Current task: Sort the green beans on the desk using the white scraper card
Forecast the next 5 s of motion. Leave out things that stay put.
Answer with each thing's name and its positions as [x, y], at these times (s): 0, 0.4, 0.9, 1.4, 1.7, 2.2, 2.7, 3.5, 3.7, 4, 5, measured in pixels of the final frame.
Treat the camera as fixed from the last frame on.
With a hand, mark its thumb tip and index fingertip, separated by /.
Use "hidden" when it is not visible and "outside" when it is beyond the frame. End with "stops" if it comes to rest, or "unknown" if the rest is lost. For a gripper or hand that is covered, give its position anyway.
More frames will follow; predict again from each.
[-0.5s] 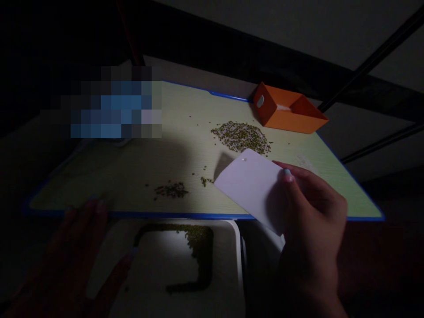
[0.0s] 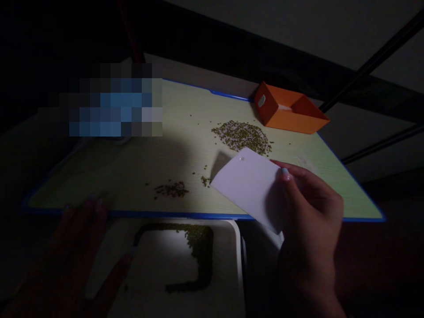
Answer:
white scraper card: [252, 185] [255, 184] [246, 185] [241, 184] [231, 183] [230, 191] [265, 182] [249, 185] [257, 184] [250, 184] [246, 172]
right hand: [280, 173]/[278, 166] [281, 171]/[279, 164] [275, 173]/[274, 165] [267, 171]/[266, 163] [258, 168]/[256, 159] [255, 173]/[252, 167] [295, 170]/[294, 162] [278, 173]/[277, 164] [283, 172]/[284, 163] [279, 172]/[278, 163] [272, 160]/[269, 153]

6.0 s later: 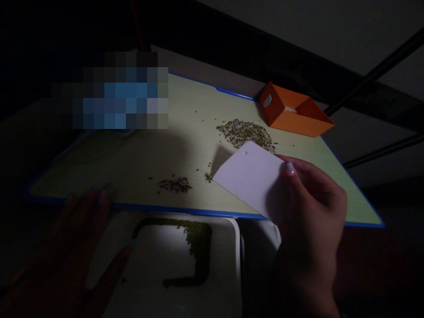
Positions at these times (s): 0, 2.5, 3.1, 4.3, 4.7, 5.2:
white scraper card: [253, 178] [237, 189] [234, 197] [239, 190] [238, 190] [234, 190]
small cluster of green beans: [209, 178] [200, 199] hidden hidden hidden hidden
left hand: [118, 251]/[103, 204] [105, 256]/[101, 207] [103, 247]/[99, 207] unknown
right hand: [283, 168]/[281, 160] [262, 172]/[258, 167] [264, 176]/[259, 170] [268, 175]/[264, 168] [267, 174]/[264, 169] [260, 172]/[257, 166]

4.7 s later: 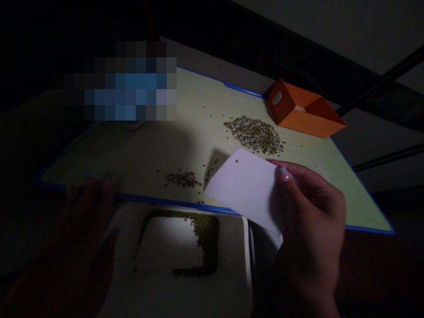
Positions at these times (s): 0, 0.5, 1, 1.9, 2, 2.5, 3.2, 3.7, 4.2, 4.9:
white scraper card: [246, 187] [241, 186] [248, 187] [260, 180] [267, 179] [254, 175] [249, 184] [250, 176] [247, 170] [244, 171]
right hand: [277, 172]/[274, 166] [269, 170]/[267, 163] [280, 172]/[279, 164] [292, 170]/[291, 160] [297, 168]/[296, 159] [284, 162]/[281, 156] [283, 169]/[281, 163] [281, 164]/[281, 156] [278, 158]/[273, 151] [274, 159]/[270, 151]

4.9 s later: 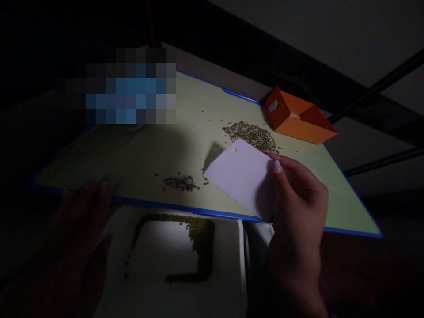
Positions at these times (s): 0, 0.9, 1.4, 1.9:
white scraper card: [242, 176] [248, 192] [246, 189] [247, 189]
left hand: [111, 242]/[101, 197] [96, 244]/[93, 202] [104, 243]/[99, 199] [98, 240]/[98, 200]
right hand: [271, 164]/[267, 157] [280, 179]/[277, 172] stops

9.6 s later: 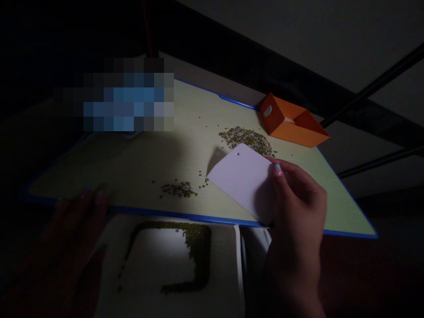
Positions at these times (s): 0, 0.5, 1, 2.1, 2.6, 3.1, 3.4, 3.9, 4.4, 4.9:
white scraper card: [244, 180] [239, 180] [236, 182] [236, 194] [236, 196] [239, 191] [234, 191] [231, 198] [234, 192] [236, 190]
right hand: [273, 167]/[269, 161] [266, 166]/[262, 160] [262, 167]/[259, 159] [262, 176]/[259, 171] [262, 179]/[258, 173] [266, 175]/[264, 170] [261, 176]/[259, 169] [260, 180]/[257, 173] [262, 178]/[260, 172] [263, 175]/[262, 169]

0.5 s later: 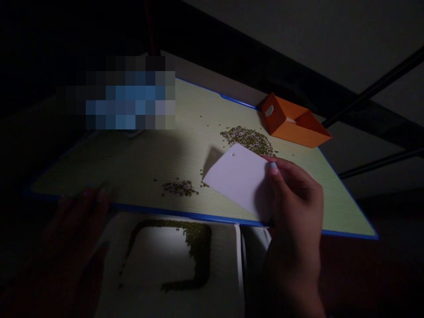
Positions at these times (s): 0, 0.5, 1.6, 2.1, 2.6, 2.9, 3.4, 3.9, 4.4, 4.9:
white scraper card: [240, 179] [237, 182] [238, 193] [237, 196] [240, 190] [236, 191] [232, 198] [235, 191] stops
right hand: [268, 166]/[264, 160] [263, 167]/[260, 159] [264, 176]/[260, 170] [263, 179]/[259, 173] [267, 175]/[265, 169] [263, 176]/[260, 169] [261, 180]/[258, 173] [263, 178]/[261, 172] [264, 175]/[263, 169] [265, 175]/[263, 169]

